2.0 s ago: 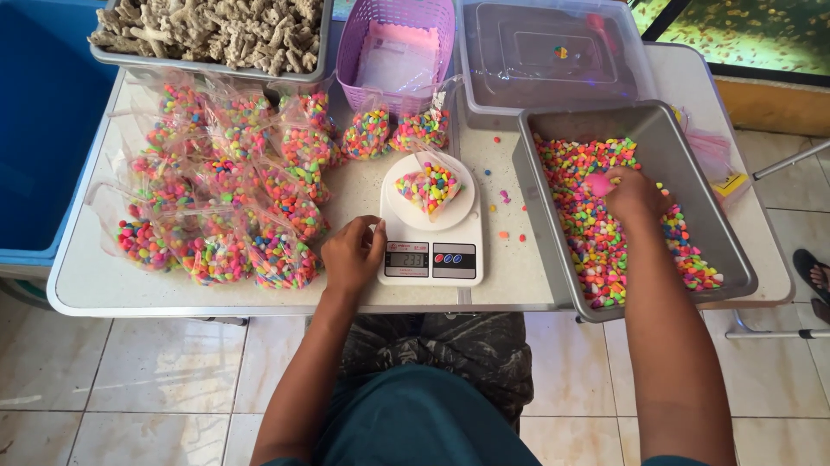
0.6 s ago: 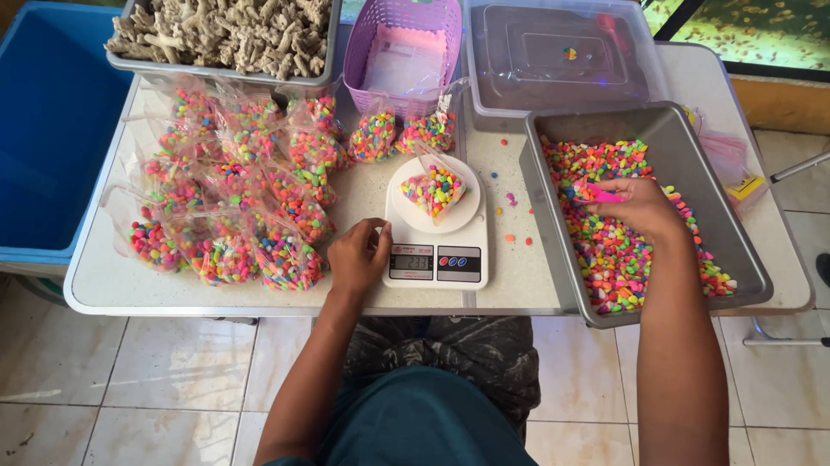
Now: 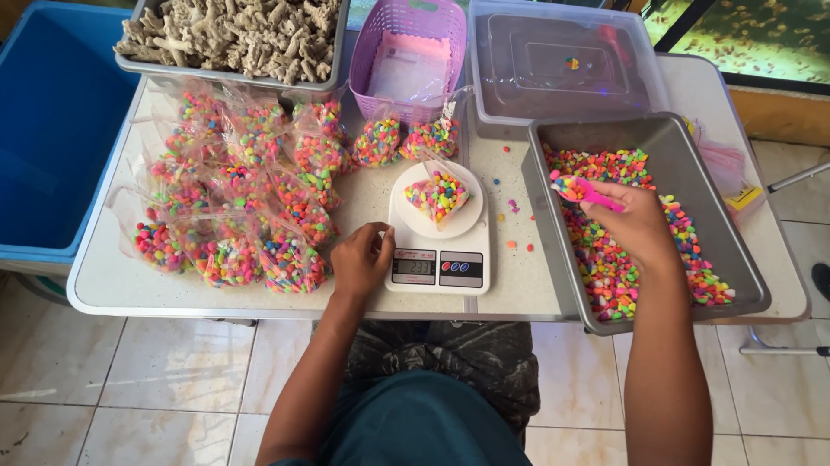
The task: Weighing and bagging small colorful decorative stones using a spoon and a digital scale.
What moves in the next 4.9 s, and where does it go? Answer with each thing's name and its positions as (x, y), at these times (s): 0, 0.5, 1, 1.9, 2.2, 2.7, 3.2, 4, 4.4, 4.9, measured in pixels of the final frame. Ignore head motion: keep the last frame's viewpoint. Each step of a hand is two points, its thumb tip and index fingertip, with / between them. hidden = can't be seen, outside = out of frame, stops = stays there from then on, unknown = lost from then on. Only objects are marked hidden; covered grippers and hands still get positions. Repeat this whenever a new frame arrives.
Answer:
pink plastic spoon: (590, 195) (579, 192) (506, 203) (556, 173) (592, 217) (591, 210) stops
small bunch of loose colorful stones: (514, 208) (514, 208) (514, 208) (514, 208) (514, 208) hidden hidden hidden hidden (510, 240)
right hand: (583, 207)/(588, 181) (584, 209)/(587, 190) (510, 217)/(505, 195) (572, 191)/(561, 194) (610, 219)/(615, 221) (483, 178)/(499, 163) (477, 164)/(494, 166) (492, 215)/(516, 202) (493, 229)/(512, 217) (503, 257)/(520, 235)

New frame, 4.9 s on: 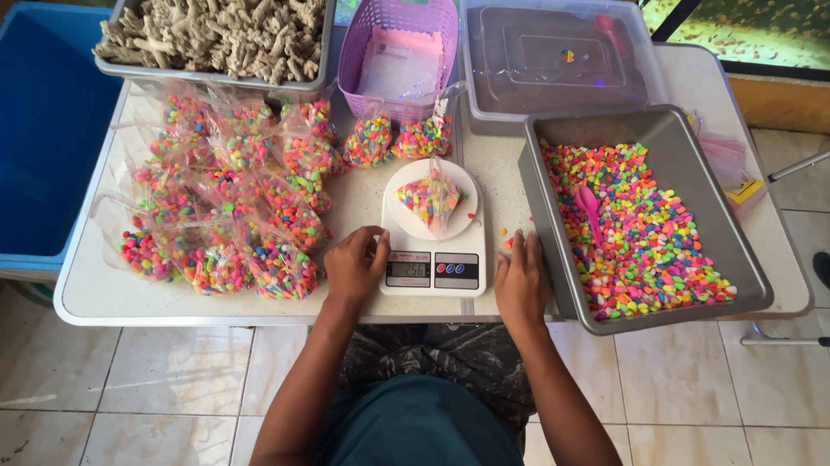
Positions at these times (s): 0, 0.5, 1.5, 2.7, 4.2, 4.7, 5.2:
right hand: (500, 257)/(517, 234) (495, 251)/(511, 231) (498, 250)/(501, 229) (499, 249)/(491, 234) (524, 295)/(519, 280) (518, 258)/(512, 248) (524, 247)/(517, 239)

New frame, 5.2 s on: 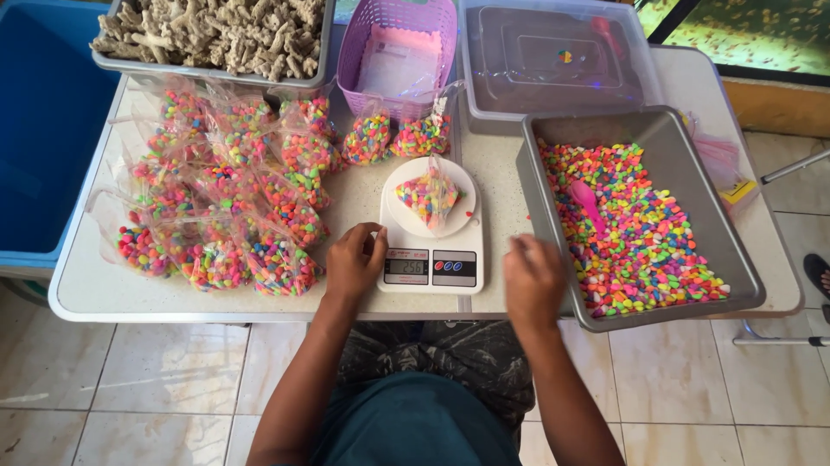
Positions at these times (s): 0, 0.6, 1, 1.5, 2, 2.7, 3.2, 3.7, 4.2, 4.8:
clear plastic bag of colorful stones: (428, 195) (428, 195) (428, 195) (428, 195) (426, 195) (438, 200) (439, 198) (446, 201) (444, 206) (439, 186)
left hand: (385, 232)/(381, 230) (384, 231)/(380, 229) (384, 231)/(380, 230) (385, 231)/(382, 229) (432, 213)/(422, 206) (435, 194)/(427, 198) (412, 174)/(403, 180) (440, 191)/(417, 170) (432, 205)/(426, 176) (400, 171)/(414, 152)
right hand: (522, 247)/(515, 238) (478, 219)/(483, 211) (472, 214)/(479, 215) (553, 196)/(574, 184) (439, 214)/(447, 204) (453, 189)/(443, 201) (486, 167)/(477, 178) (469, 187)/(475, 188) (452, 207)/(445, 197) (477, 177)/(463, 164)

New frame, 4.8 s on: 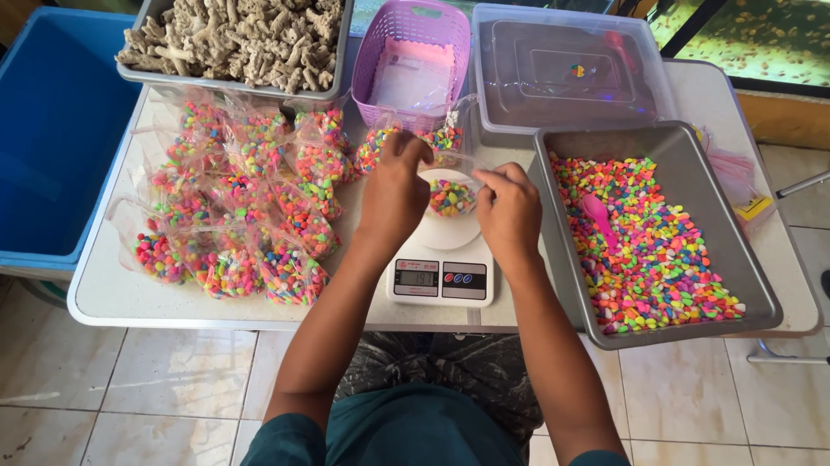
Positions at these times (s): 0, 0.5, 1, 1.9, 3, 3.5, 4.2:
left hand: (412, 181)/(427, 163) (431, 194)/(442, 186) (430, 207)/(438, 179) (404, 234)/(404, 233) (389, 238)/(388, 236) stops
right hand: (489, 188)/(475, 175) (460, 176)/(478, 190) (467, 202)/(479, 197) (598, 224)/(610, 231) (594, 225)/(605, 229) (601, 228)/(604, 236) (611, 229)/(606, 214)

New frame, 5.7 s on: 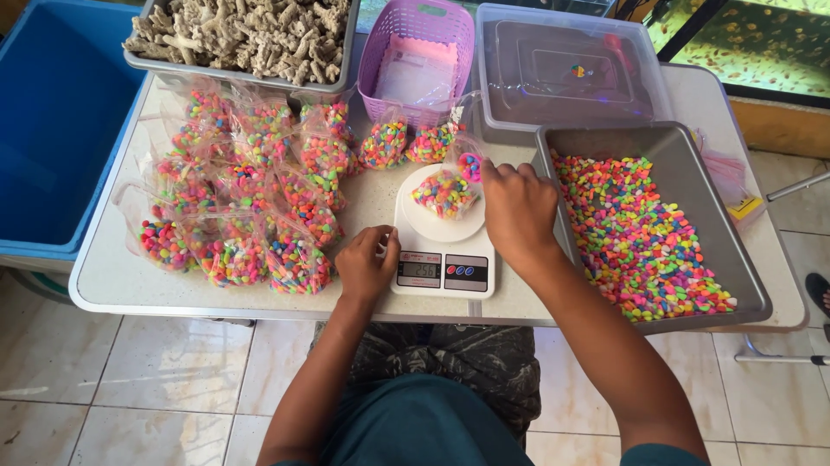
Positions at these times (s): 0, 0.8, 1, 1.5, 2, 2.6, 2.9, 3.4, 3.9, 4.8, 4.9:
pink plastic spoon: (476, 167) (572, 166) (615, 170) (595, 207) (592, 213) (574, 225) (583, 228) (590, 221) (599, 216) (485, 183) (484, 182)
right hand: (492, 188)/(485, 166) (564, 186)/(586, 180) (610, 181)/(626, 212) (603, 204)/(612, 206) (609, 213)/(591, 206) (587, 231)/(571, 227) (588, 230)/(573, 224) (601, 235)/(587, 212) (592, 228)/(598, 195) (483, 195)/(481, 174) (483, 192)/(481, 174)

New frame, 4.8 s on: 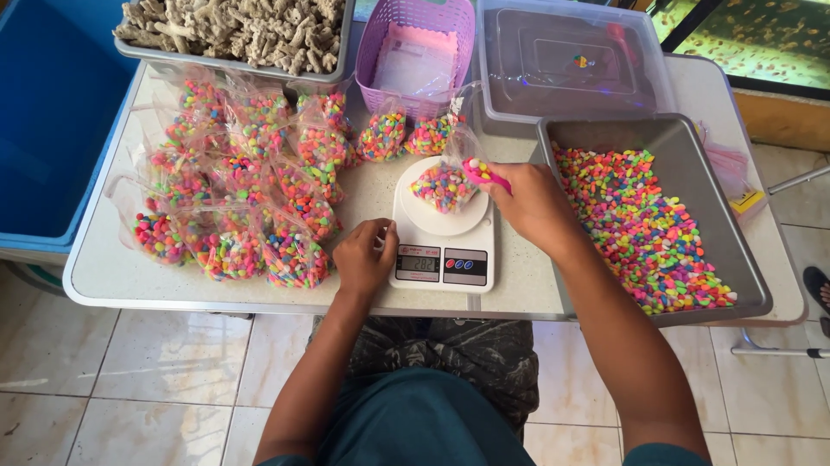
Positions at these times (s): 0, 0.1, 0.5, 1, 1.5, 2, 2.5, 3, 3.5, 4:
pink plastic spoon: (486, 175) (485, 173) (469, 163) (572, 164) (632, 202) (619, 207) (605, 206) (597, 207) (594, 206) (601, 204)
right hand: (484, 187)/(482, 166) (483, 184)/(482, 166) (479, 166)/(475, 164) (586, 164)/(585, 168) (648, 206)/(638, 190) (630, 209)/(617, 196) (609, 214)/(598, 200) (599, 216)/(591, 203) (597, 211)/(591, 197) (593, 218)/(601, 186)

